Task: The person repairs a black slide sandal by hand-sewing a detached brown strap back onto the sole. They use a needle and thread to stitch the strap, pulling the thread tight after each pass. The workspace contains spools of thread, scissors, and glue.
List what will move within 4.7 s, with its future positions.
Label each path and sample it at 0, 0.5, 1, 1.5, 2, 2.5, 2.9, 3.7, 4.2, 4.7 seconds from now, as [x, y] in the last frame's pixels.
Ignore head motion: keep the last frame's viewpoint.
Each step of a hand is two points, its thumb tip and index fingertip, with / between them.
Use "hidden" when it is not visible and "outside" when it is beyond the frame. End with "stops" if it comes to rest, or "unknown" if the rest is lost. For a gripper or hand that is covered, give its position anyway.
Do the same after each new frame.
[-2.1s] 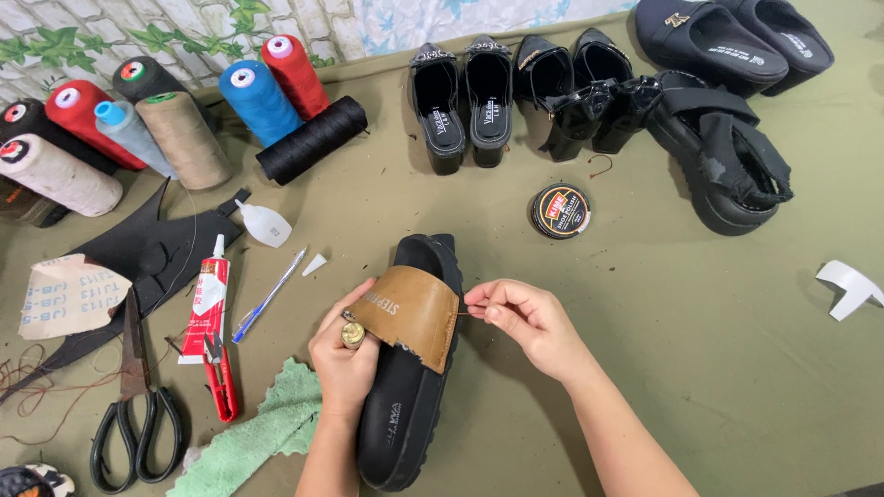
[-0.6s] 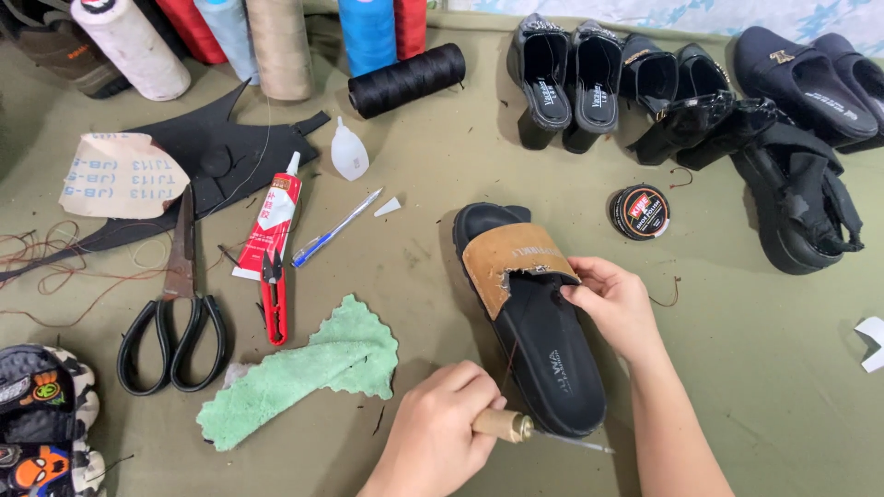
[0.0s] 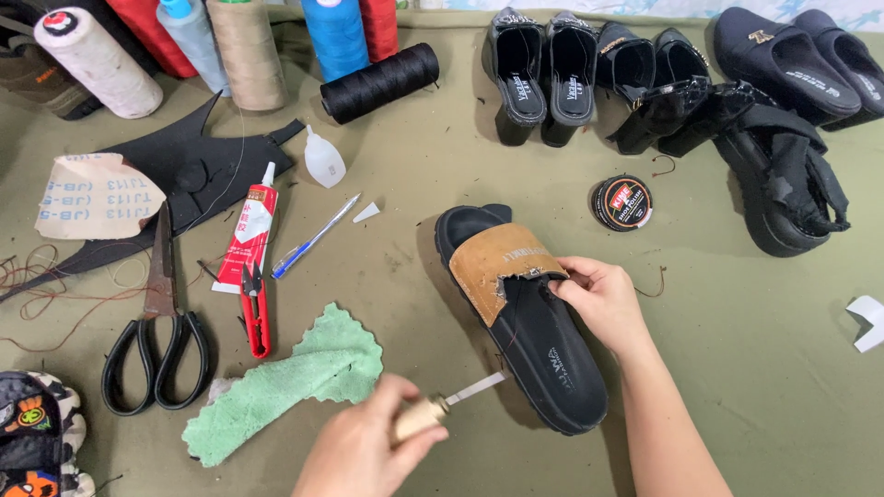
wooden-handled sewing awl: [434, 410] [480, 335] [491, 310] [497, 288] [499, 287] [497, 278] hidden hidden hidden hidden
left hand: [437, 434]/[412, 410] [467, 369]/[454, 339] [489, 328]/[471, 332] [489, 305]/[476, 298] [489, 301]/[475, 291] [487, 292]/[473, 286] [504, 271]/[493, 266] [494, 264]/[484, 261] [501, 273]/[488, 274] [499, 270]/[483, 269]
right hand: [555, 286]/[541, 269] [547, 295]/[535, 277] [544, 297]/[536, 283] [545, 288]/[539, 291] [547, 286]/[539, 290] [546, 289]/[538, 292] [554, 288]/[552, 298] [535, 285]/[531, 248] stops

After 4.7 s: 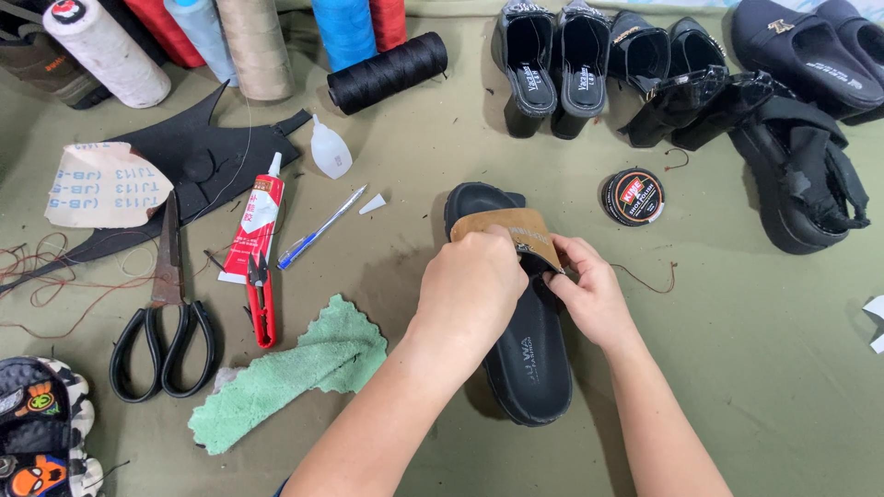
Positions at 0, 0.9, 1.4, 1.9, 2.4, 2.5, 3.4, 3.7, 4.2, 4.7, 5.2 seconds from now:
black slide sandal with brown strap: [524, 304] [529, 306] [489, 286] [505, 256] [532, 232] [532, 230] [511, 230] [518, 219] [498, 228] [508, 220] [513, 217]
wooden-handled sewing awl: hidden hidden [472, 247] [446, 242] [431, 233] [425, 238] [452, 223] [455, 210] [428, 220] [438, 211] [414, 226]
left hand: [505, 262]/[489, 261] [506, 266]/[499, 260] [465, 252]/[453, 251] [464, 262]/[431, 239] [454, 258]/[426, 238] [447, 263]/[418, 236] [458, 240]/[441, 209] [461, 233]/[444, 201] [440, 231]/[431, 202] [451, 233]/[431, 198] [422, 249]/[407, 216]
right hand: [548, 279]/[542, 241] [548, 276]/[544, 240] [539, 273]/[543, 214] [534, 278]/[541, 196] [555, 260]/[551, 191] [554, 260]/[552, 191] [514, 273]/[567, 188] [540, 249]/[562, 184] [548, 244]/[541, 230] [551, 232]/[551, 244] [550, 234]/[548, 239]

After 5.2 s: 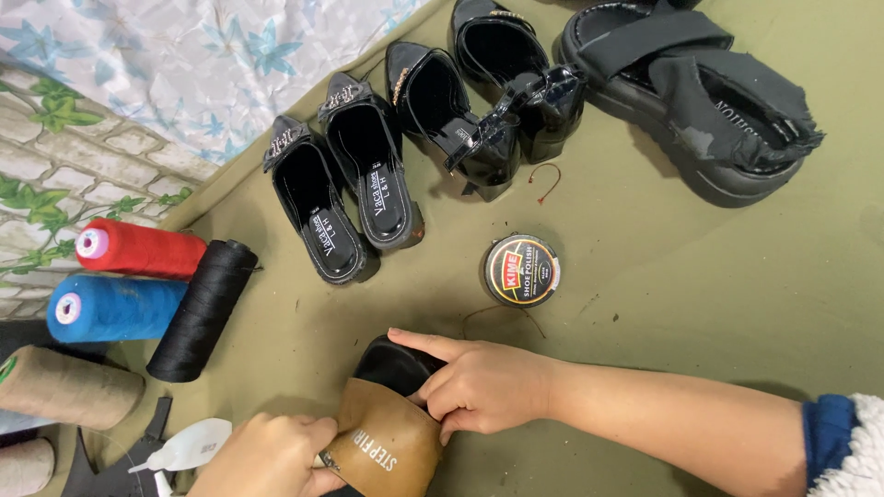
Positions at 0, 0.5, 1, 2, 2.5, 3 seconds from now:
wooden-handled sewing awl: [322, 460] hidden hidden hidden hidden [277, 487]
left hand: [346, 477]/[308, 456] [347, 480]/[312, 448] [331, 490]/[309, 466] unknown
right hand: [437, 432]/[440, 436] [434, 427]/[432, 433] [443, 422]/[435, 435] [443, 428]/[465, 414] [441, 426]/[445, 425] [444, 429]/[457, 421]

